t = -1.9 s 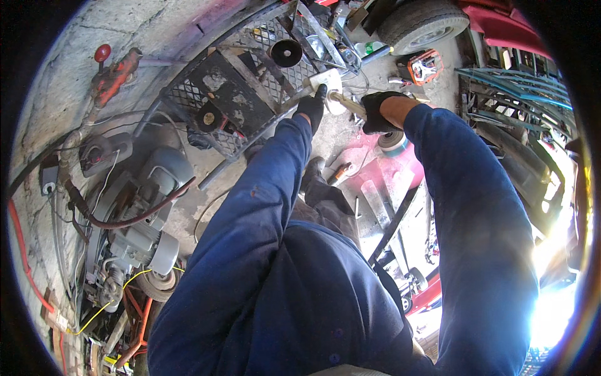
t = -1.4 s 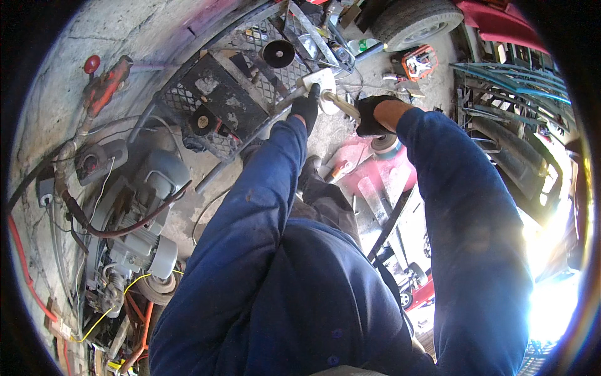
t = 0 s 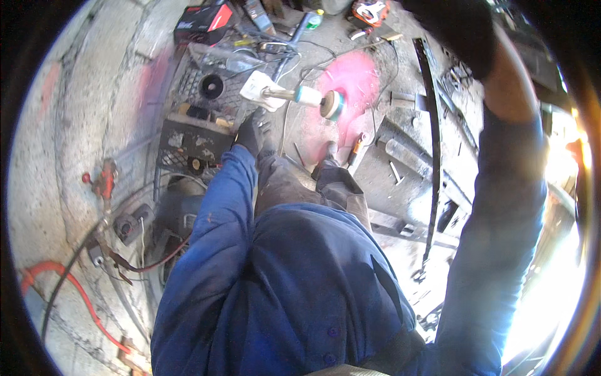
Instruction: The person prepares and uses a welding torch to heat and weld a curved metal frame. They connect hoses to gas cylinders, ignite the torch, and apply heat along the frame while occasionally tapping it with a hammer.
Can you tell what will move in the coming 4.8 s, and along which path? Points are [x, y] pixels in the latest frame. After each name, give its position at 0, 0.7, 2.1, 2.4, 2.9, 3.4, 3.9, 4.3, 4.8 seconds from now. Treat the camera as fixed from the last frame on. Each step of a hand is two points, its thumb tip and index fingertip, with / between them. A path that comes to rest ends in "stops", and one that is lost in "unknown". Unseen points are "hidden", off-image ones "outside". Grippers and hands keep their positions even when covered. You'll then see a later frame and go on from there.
pink-bladed electric fan: [321, 101] [291, 98] [314, 106] [320, 111] [321, 112] [323, 113] [330, 116] [317, 112] [318, 108]
left hand: [257, 110]/[266, 112] [262, 112]/[254, 103] [254, 93]/[259, 87] [260, 94]/[264, 88] [260, 95]/[266, 86] [269, 102]/[274, 90] [269, 100]/[274, 84] [248, 99]/[259, 80] [181, 20]/[171, 4]
right hand: outside [386, 228]/[389, 223] [355, 238]/[357, 234] [354, 241]/[356, 237] [351, 244]/[354, 240] [344, 244]/[348, 240] [342, 244]/[345, 242] [339, 254]/[341, 253] [350, 240]/[350, 238]

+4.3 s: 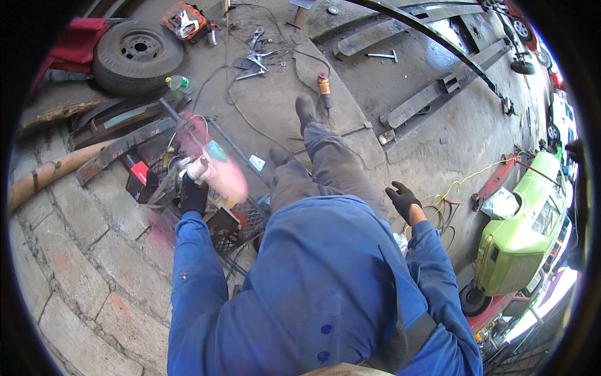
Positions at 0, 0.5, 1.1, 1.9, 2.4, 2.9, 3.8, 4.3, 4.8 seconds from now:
left hand: [202, 184]/[192, 169] [124, 220]/[112, 222] outside [383, 25]/[378, 24] [428, 51]/[424, 48] [481, 163]/[480, 161] [477, 186]/[477, 182] [462, 268]/[461, 265] [441, 300]/[439, 302]
right hand: [386, 189]/[394, 183] [387, 166]/[392, 161] [436, 126]/[433, 129] [397, 161]/[386, 164] [416, 170]/[410, 170] [411, 219]/[405, 219] [428, 245]/[419, 243] [401, 249]/[396, 242] [408, 280]/[399, 279]

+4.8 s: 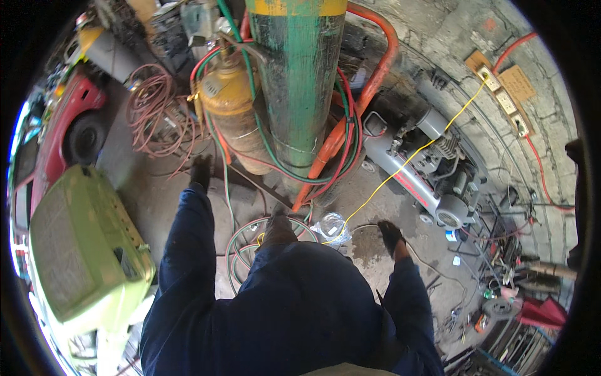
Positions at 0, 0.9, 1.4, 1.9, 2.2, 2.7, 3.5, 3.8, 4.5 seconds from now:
brass welding torch: [196, 99] [204, 105] [182, 98] outside hidden hidden [258, 155] [274, 190] outside
red and green twin gas hose: [263, 226] [321, 176] [332, 153] [347, 93] [345, 74] [343, 47] [350, 195] [323, 194] [307, 354]
left hand: [209, 160]/[208, 154] [209, 106]/[208, 104] [183, 102]/[181, 100] outside unknown
right hand: [378, 230]/[381, 221] [350, 145]/[354, 151] [369, 145]/[368, 149] [363, 113]/[361, 111] [357, 110]/[361, 103] [376, 130]/[373, 128] [377, 176]/[382, 161] [303, 217]/[316, 209] outside

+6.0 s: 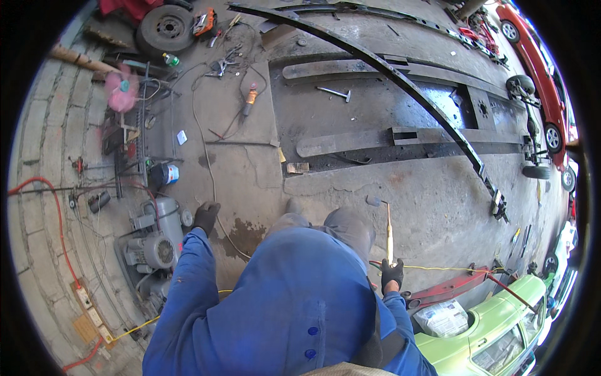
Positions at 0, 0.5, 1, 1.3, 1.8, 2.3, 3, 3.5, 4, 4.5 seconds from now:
brass welding torch: [390, 249] [401, 231] [434, 155] [411, 129] [391, 75] [377, 82] [375, 95] [351, 97] [335, 43] [347, 62]
red and green twin gas hose: [374, 273] hidden hidden hidden hidden hidden [357, 115] [377, 141] [368, 101] [344, 142]
left hand: [219, 206]/[217, 206] [276, 170]/[269, 173] [302, 138]/[300, 139] [309, 112]/[301, 116] [285, 98]/[279, 104] [298, 78]/[295, 81] [260, 74]/[257, 76] [228, 92]/[227, 94] [300, 26]/[312, 14] [340, 54]/[342, 52]
right hand: [385, 261]/[400, 260] [399, 240]/[405, 246] [441, 169]/[436, 174] [422, 150]/[419, 156] [400, 78]/[398, 88] [386, 84]/[386, 91] [376, 99]/[374, 108] [352, 99]/[348, 112] [339, 47]/[339, 57] [359, 96]/[372, 108]

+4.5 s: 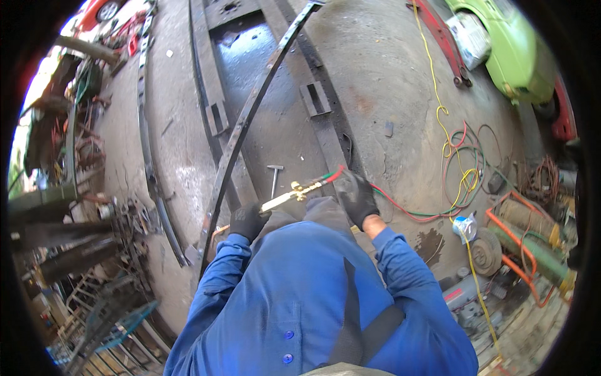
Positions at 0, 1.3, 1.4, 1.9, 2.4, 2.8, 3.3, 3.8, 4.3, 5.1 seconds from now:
brass welding torch: [275, 202] [238, 181] [236, 180] [246, 163] [286, 156] [334, 149] [374, 214] [348, 279] [326, 295] [305, 290]
red and green twin gas hose: [404, 209] [378, 193] [382, 196] [385, 200] [394, 212] [397, 219] [417, 258] [365, 310] [338, 312] [372, 287]
left hand: [268, 214]/[261, 210] [231, 195]/[220, 194] [232, 191]/[221, 192] [251, 175]/[240, 169] [283, 162]/[273, 152] [322, 152]/[317, 139] [369, 205]/[375, 195] [349, 276]/[357, 277] [336, 312]/[344, 318] outside
right hand: [339, 191]/[347, 171] [299, 285]/[297, 281] [296, 286]/[295, 283] [275, 287]/[273, 283] [301, 283]/[299, 277] [292, 271]/[292, 266] [315, 294]/[314, 294] [338, 291]/[343, 281] [311, 307]/[304, 298] [292, 301]/[283, 290]

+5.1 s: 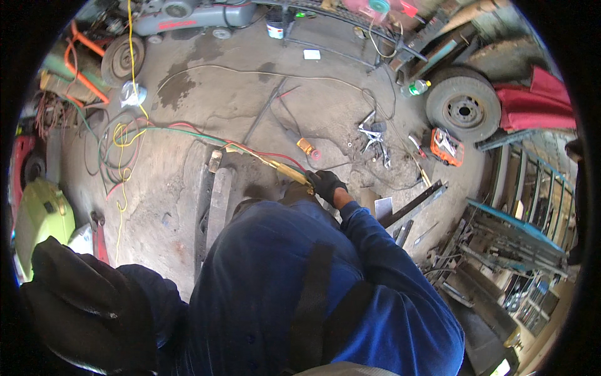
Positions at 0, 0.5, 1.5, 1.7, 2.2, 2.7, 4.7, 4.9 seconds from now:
brass welding torch: [286, 171] [267, 163] [151, 166] [167, 151] [190, 113] [188, 133] [209, 345] [272, 371]
red and green twin gas hose: [211, 138] [193, 137] [234, 134] [240, 125] [265, 100] [266, 103] [149, 235] [170, 301]
small yellow lighter: hidden hidden hidden hidden [392, 20] [392, 20] [239, 72] [147, 165]
left hand: [49, 260]/[43, 261] [119, 220]/[122, 212] [151, 156]/[165, 157] [181, 145]/[183, 151] [211, 113]/[209, 123] [211, 135]/[208, 142] [201, 329]/[192, 334] [268, 370]/[263, 371]
right hand: [306, 174]/[312, 181] [287, 171]/[290, 168] [375, 139]/[370, 137] [420, 108]/[417, 109] [414, 36]/[413, 36] [388, 29]/[387, 32] [259, 69]/[265, 67] [165, 154]/[165, 153]

